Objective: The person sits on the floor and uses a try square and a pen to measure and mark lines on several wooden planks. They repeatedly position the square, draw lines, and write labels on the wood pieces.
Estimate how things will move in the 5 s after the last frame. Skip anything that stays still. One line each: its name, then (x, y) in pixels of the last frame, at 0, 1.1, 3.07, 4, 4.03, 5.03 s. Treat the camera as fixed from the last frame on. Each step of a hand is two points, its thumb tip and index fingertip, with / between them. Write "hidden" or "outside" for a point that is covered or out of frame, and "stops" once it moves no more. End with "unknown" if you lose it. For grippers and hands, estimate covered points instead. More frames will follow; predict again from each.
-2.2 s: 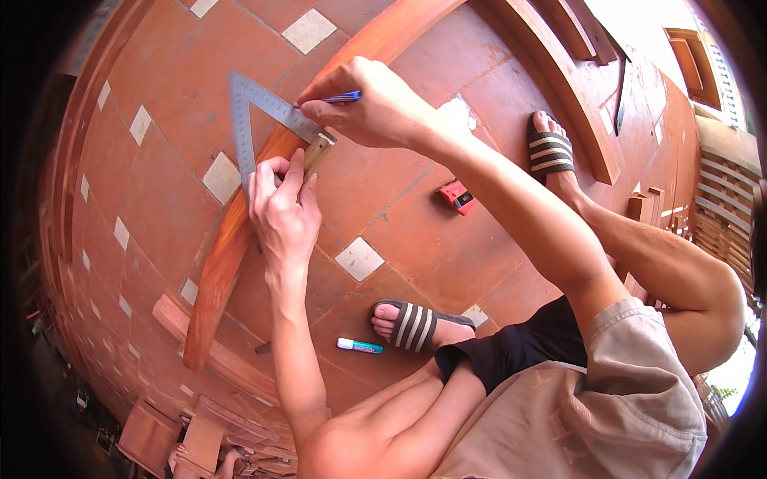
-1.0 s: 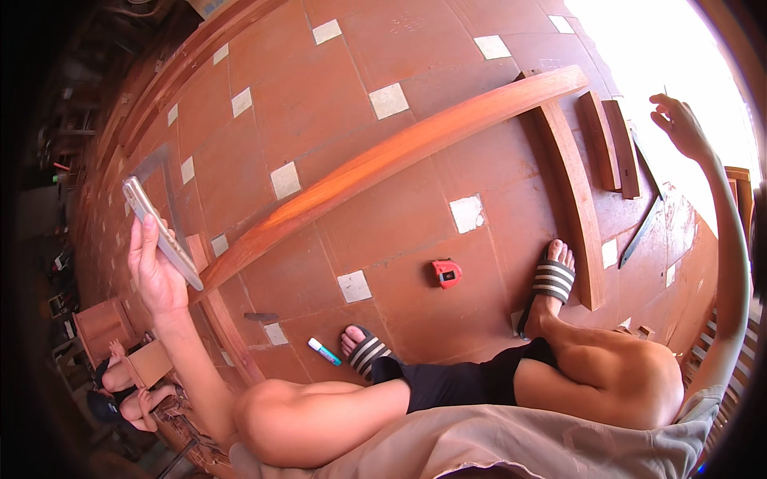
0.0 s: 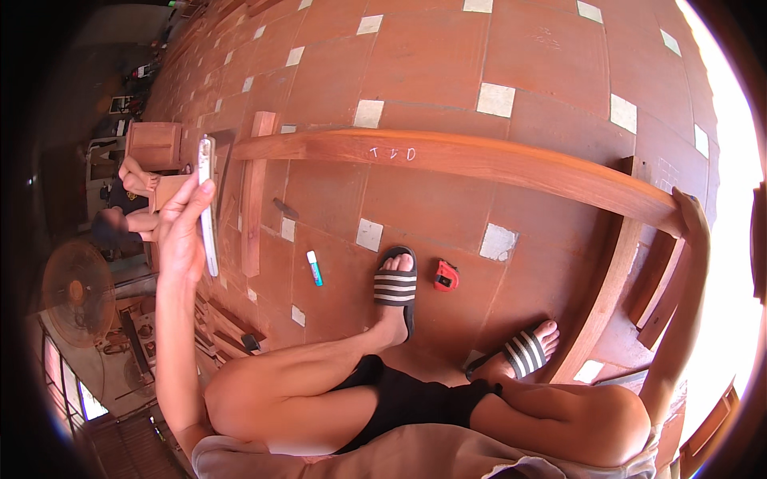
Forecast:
long reddish wooden plank: (443, 153) (433, 166) (536, 181) stops
triangular metal try square: (212, 198) (288, 199) (587, 172) (631, 200) stops
blue ballpoint pen: hidden hidden (659, 274) (664, 304) (663, 304) (665, 240)
left hand: (209, 186)/(210, 165) (290, 213)/(284, 198) (557, 218)/(582, 198) (603, 243)/(624, 231) stops
right hand: (675, 182)/(668, 188) (692, 215)/(684, 223) (656, 255)/(656, 253) (665, 284)/(662, 281) (665, 284)/(662, 281) (665, 232)/(659, 229)

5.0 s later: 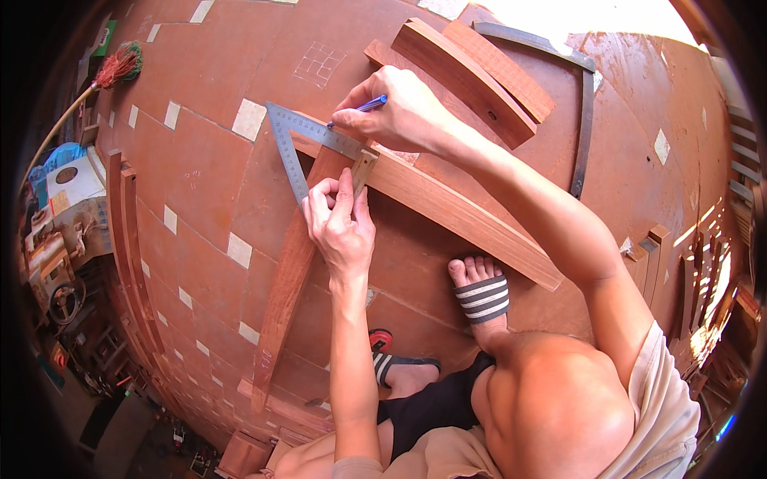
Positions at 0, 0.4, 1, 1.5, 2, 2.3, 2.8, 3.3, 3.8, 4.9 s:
triangular metal try square: (314, 153) (313, 155) (286, 208) (309, 160) (306, 153) (306, 152) (306, 152) (306, 153) (305, 153) (395, 298)
blue ballpoint pen: (362, 109) (397, 110) (350, 100) (383, 60) (494, 42) (497, 49) (440, 66) (350, 103) (356, 91) (356, 217)
left hand: (363, 192)/(349, 168) (363, 192)/(348, 168) (341, 240)/(318, 220) (360, 196)/(340, 172) (357, 190)/(339, 164) (357, 189)/(338, 164) (357, 188)/(339, 164) (357, 187)/(341, 166) (354, 188)/(337, 166) (415, 335)/(406, 319)
right hand: (342, 120)/(350, 116) (376, 123)/(387, 126) (324, 92)/(342, 97) (352, 58)/(350, 56) (494, 14)/(470, 13) (490, 23)/(467, 35) (413, 59)/(407, 65) (328, 114)/(335, 109) (340, 109)/(347, 102) (393, 275)/(336, 214)

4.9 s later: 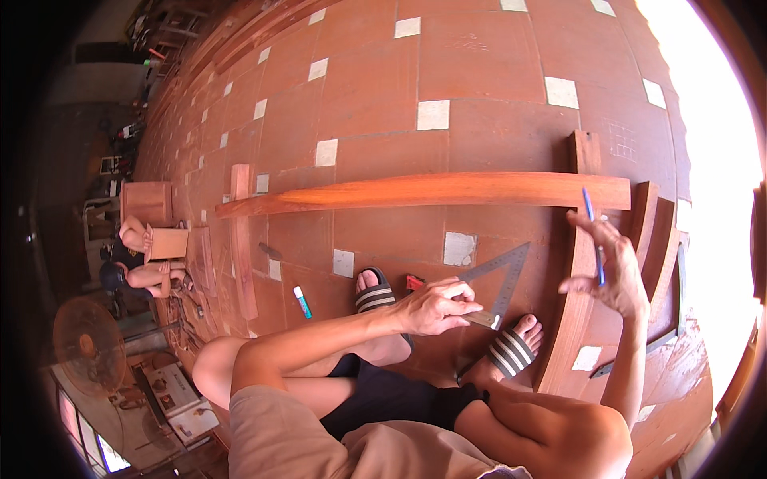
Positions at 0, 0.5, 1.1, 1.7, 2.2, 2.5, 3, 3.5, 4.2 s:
long reddish wooden plank: (431, 189) (431, 189) (397, 190) (303, 97) (70, 113) (274, 9) (467, 139) (460, 166) (423, 170)
triangular metal try square: (491, 287) (532, 268) (616, 189) (604, 180) (630, 213) (633, 237) (626, 295) (604, 297) (585, 296)
blue ballpoint pen: (594, 237) (587, 238) (649, 216) (637, 215) (652, 250) (657, 275) (644, 332) (631, 333) (626, 315)
left hand: (464, 322)/(478, 307) (402, 224)/(422, 226) (293, 200)/(321, 187) (101, 170)/(127, 120) unknown
right hand: (562, 284)/(580, 217) (561, 247)/(573, 239) (635, 197)/(636, 203) (621, 188)/(625, 194) (643, 221)/(640, 221) (652, 252)/(653, 260) (639, 304)/(640, 309) (624, 304)/(631, 307) (607, 296)/(617, 298)

